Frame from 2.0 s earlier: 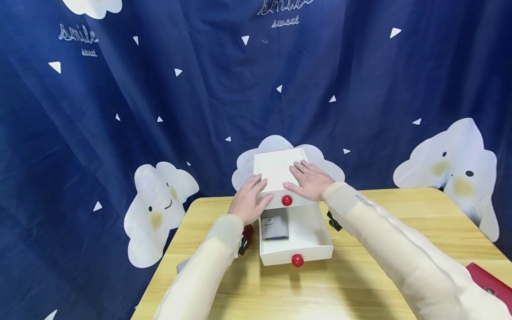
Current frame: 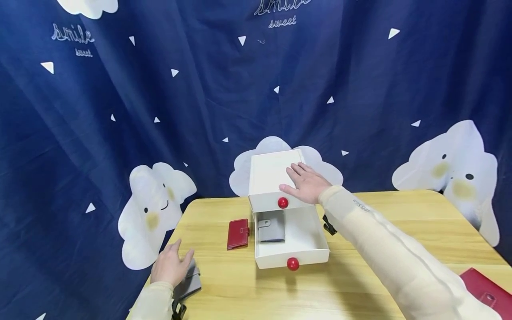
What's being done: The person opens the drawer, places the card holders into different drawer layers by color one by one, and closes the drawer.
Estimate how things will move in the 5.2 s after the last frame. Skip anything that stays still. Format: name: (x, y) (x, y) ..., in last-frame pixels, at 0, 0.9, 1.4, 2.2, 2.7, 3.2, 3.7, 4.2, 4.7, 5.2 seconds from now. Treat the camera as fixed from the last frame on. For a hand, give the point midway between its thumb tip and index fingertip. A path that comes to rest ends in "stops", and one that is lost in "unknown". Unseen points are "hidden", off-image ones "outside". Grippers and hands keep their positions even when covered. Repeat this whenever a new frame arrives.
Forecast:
gray card holder: (190, 279) (183, 275) (184, 274) (180, 276) (181, 273) (181, 270) (184, 267) (193, 269) (199, 272) (199, 271)
left hand: (183, 246) (177, 275) (181, 278) (181, 276) (181, 275) (183, 272) (186, 263) (193, 266) (196, 270) (197, 269)

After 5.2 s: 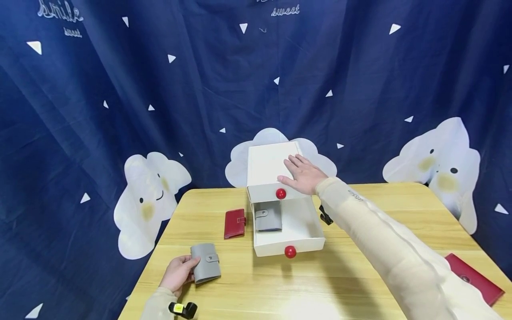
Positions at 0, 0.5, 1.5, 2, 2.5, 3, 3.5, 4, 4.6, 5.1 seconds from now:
gray card holder: (206, 262) (206, 255) (221, 239) (234, 234) (248, 230) (262, 224) (279, 222) (285, 219) (294, 220) (298, 223)
left hand: (196, 259) (196, 251) (211, 236) (224, 231) (238, 225) (253, 218) (271, 217) (278, 216) (287, 216) (290, 215)

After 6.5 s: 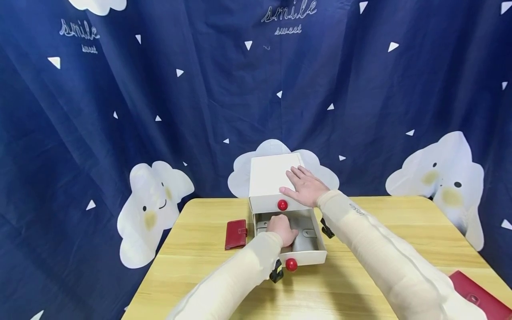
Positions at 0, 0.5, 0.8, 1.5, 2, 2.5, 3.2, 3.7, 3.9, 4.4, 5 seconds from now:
left hand: (292, 231) (292, 232) (292, 230) (288, 236) (285, 239) (292, 259) (295, 274) (295, 269) (295, 268) (295, 266) (292, 261)

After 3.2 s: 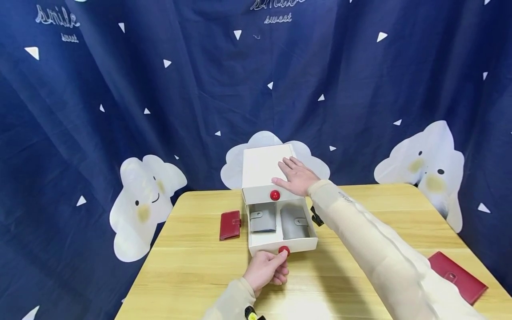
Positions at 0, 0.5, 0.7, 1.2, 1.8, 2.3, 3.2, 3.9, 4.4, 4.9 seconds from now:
white drawer with red knob: (281, 228) (282, 228) (282, 228) (281, 227) (280, 225) (279, 221) (277, 217) (277, 214) (276, 212) (275, 210)
left hand: (287, 262) (287, 257) (288, 257) (287, 255) (285, 250) (285, 242) (282, 228) (281, 221) (279, 218) (278, 217)

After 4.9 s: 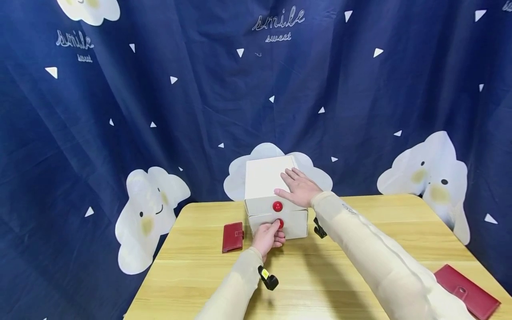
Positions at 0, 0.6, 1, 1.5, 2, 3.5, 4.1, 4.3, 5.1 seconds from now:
left hand: (280, 226) (280, 224) (280, 224) (282, 224) (281, 222) (278, 239) (283, 235) stops

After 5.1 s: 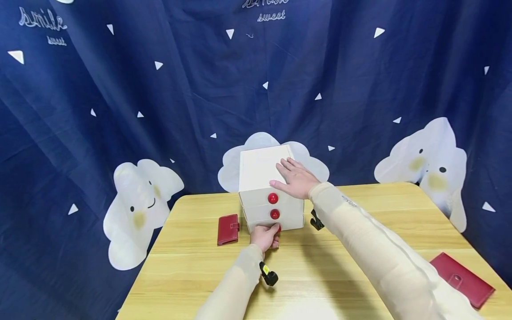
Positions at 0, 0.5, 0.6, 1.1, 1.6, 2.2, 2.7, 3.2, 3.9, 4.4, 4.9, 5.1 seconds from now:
white drawer with red knob: (275, 224) (275, 224) (275, 224) (276, 225) (276, 228) (276, 232) (278, 233) (279, 236) (280, 240) (282, 243) stops
left hand: (278, 229) (278, 230) (278, 230) (279, 232) (280, 238) (281, 244) (282, 248) (283, 254) (286, 263) (289, 270) (288, 272) (287, 275)

